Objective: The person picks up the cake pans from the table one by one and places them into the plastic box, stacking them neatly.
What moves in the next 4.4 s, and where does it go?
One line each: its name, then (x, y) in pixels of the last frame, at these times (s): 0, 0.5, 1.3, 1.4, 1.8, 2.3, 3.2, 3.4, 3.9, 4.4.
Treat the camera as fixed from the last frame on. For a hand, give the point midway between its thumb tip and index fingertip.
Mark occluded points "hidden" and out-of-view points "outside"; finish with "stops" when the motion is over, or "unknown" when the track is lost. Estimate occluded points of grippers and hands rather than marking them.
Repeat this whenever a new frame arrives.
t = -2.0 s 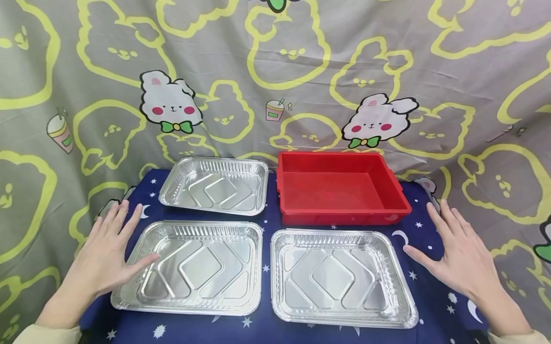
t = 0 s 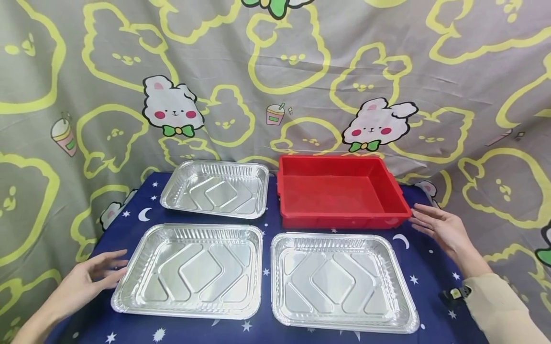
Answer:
aluminum foil cake pan: (195, 270) (195, 270) (195, 270) (195, 270) (196, 271) (194, 264) (203, 235) (214, 224) (234, 210) (258, 199)
left hand: (124, 265) (127, 265) (129, 267) (129, 268) (131, 268) (125, 263) (133, 239) (144, 232) (168, 219) (193, 207)

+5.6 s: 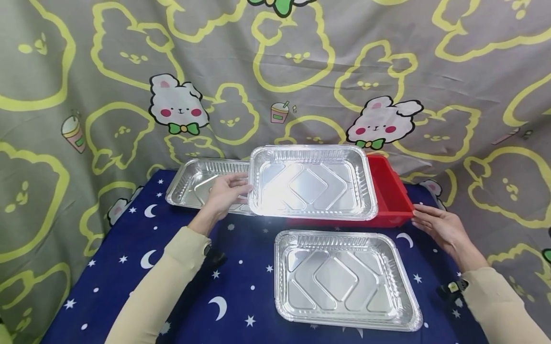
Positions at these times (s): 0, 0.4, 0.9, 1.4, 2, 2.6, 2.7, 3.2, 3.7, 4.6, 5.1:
aluminum foil cake pan: (312, 183) (324, 180) (335, 176) (342, 175) (341, 178) (340, 182) (339, 183) (341, 185) (341, 186) (341, 190) (341, 191)
left hand: (250, 181) (264, 175) (279, 171) (288, 170) (291, 173) (295, 175) (296, 176) (296, 178) (297, 178) (292, 180) (283, 193)

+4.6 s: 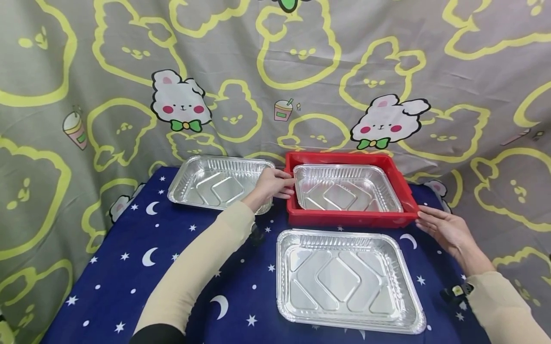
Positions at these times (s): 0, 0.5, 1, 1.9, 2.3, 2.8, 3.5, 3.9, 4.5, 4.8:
left hand: (295, 179) (286, 192) (268, 209) (256, 249) (267, 260) (277, 264) (283, 268) (283, 271) (281, 271) (277, 269)

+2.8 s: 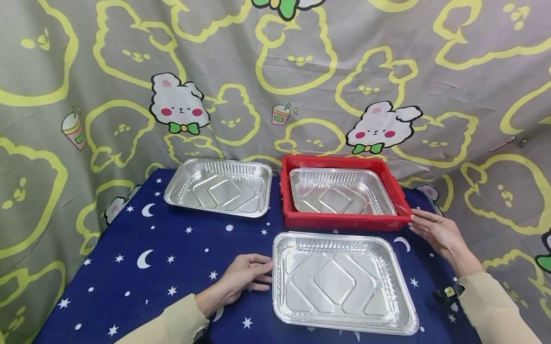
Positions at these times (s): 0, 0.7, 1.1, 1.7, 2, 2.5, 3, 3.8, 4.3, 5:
aluminum foil cake pan: (341, 282) (341, 281) (342, 281) (340, 283) (336, 283) (327, 275) (322, 266) (315, 237) (318, 221) (326, 205)
left hand: (274, 265) (280, 270) (280, 272) (278, 273) (274, 271) (264, 265) (258, 256) (251, 226) (253, 211) (263, 196)

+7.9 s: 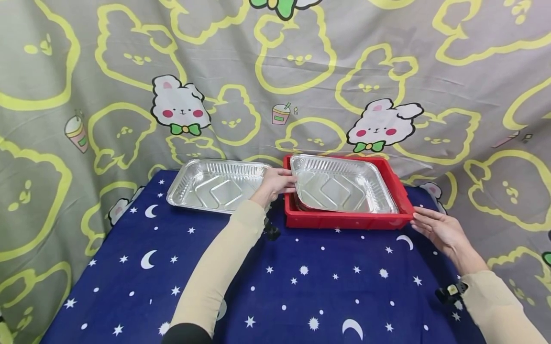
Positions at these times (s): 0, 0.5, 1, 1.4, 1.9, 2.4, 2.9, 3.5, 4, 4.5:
left hand: (298, 176) (298, 175) (298, 178) (298, 179) (296, 179) (294, 178) (286, 176) (261, 177) (231, 177) (195, 174)

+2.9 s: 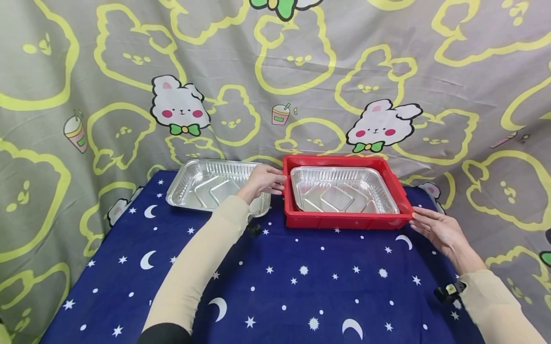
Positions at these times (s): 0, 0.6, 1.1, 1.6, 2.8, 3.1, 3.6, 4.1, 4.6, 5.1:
left hand: (285, 176) (261, 177) (231, 177) (195, 174) (157, 196) (163, 198) (169, 197) (169, 200) (172, 209) (173, 215)

